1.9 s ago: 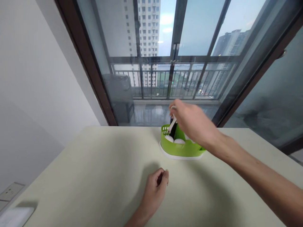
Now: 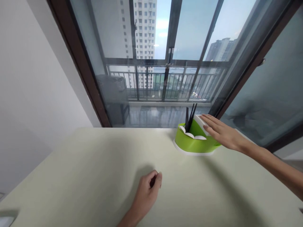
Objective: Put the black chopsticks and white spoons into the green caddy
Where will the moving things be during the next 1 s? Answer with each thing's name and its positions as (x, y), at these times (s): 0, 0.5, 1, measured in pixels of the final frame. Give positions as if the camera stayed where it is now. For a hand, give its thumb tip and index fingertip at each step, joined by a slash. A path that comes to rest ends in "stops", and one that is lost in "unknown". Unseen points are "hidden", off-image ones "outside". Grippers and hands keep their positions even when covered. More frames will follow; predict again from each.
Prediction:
green utensil caddy: (197, 139) (219, 137) (228, 135)
right hand: (205, 127)/(200, 117) (231, 124)/(223, 115) (216, 150)/(210, 143)

